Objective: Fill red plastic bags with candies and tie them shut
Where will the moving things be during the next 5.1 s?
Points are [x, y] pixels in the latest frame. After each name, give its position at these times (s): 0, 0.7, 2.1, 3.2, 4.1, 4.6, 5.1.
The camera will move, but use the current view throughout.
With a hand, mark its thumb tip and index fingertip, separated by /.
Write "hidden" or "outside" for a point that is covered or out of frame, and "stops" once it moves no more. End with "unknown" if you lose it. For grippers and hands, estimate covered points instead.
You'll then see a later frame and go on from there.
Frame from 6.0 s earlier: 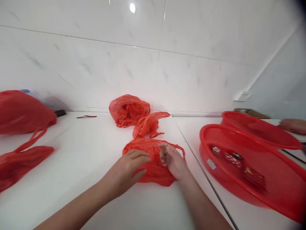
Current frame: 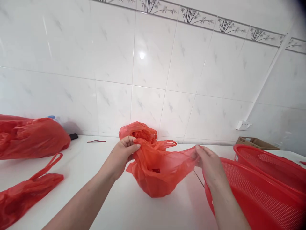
red plastic bag: [159, 171] [158, 174] [155, 187] [165, 195] [91, 190] [47, 187] [47, 187]
red plastic bag: [153, 157] [153, 157] [153, 157] [153, 157] [153, 157] [155, 156] [132, 165]
left hand: [141, 146]/[137, 146] [127, 137]/[122, 138] [149, 159]/[150, 163] [175, 210]/[175, 194] unknown
right hand: [195, 146]/[193, 155] [195, 138]/[191, 138] [158, 164]/[154, 156] [159, 165]/[160, 169] [160, 164]/[162, 169] [154, 169]/[153, 155] [130, 195]/[126, 185]

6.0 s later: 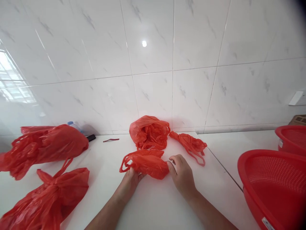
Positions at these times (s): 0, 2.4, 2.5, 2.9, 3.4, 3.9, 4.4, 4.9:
red plastic bag: [148, 164] [159, 166] [159, 168] [155, 183] [152, 189] [148, 191] [151, 169] [151, 166]
left hand: [133, 164]/[144, 156] [135, 161]/[135, 166] [138, 164]/[135, 161] [151, 186]/[161, 179] [136, 166]/[136, 168] [135, 164]/[135, 168] [128, 163]/[127, 161] [126, 163]/[123, 157]
right hand: [170, 163]/[169, 161] [180, 156]/[183, 159] [179, 157]/[182, 160] [171, 167]/[171, 169] [175, 156]/[177, 162] [165, 166]/[163, 170] [178, 176]/[171, 175] [176, 173]/[170, 170]

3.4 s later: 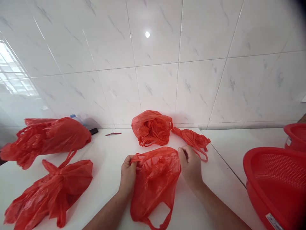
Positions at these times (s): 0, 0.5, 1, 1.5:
red plastic bag: [155, 182] [152, 184] [154, 163] [154, 160]
left hand: [139, 160]/[139, 162] [139, 158]/[138, 162] [131, 157]/[130, 155] [129, 156]/[126, 151]
right hand: [180, 151]/[181, 157] [169, 161]/[167, 164] [181, 171]/[174, 170] [179, 168]/[173, 164]

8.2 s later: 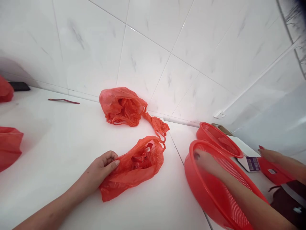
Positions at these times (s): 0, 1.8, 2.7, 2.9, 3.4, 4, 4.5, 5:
red plastic bag: [134, 167] [134, 165] [148, 154] [155, 154] [148, 175] [144, 172] [143, 173] [149, 170]
left hand: [120, 160]/[118, 165] [118, 158]/[116, 161] [91, 119]/[88, 108] [118, 118]/[112, 104] [146, 131]/[152, 129] [147, 141]/[145, 151] [139, 144]/[137, 153] [144, 155]/[142, 167]
right hand: [196, 153]/[195, 157] [204, 161]/[204, 161] [196, 125]/[193, 129] [195, 122]/[191, 123] [172, 134]/[158, 127] [158, 131]/[147, 144] [149, 144]/[146, 136] [153, 134]/[147, 133]

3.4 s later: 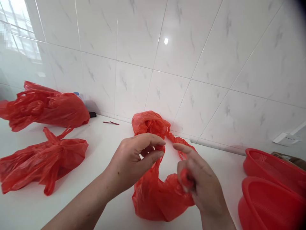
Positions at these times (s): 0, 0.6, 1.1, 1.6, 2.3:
red plastic bag: [160, 195] [159, 194] [159, 196] [166, 194] [175, 201]
left hand: [160, 151]/[165, 149] [164, 161]/[162, 171] [157, 163]/[155, 172] [160, 175]/[158, 187] [178, 215]/[187, 183]
right hand: [186, 157]/[175, 148] [174, 152]/[164, 164] [168, 165]/[165, 156] [172, 155]/[167, 154] [169, 159]/[167, 158]

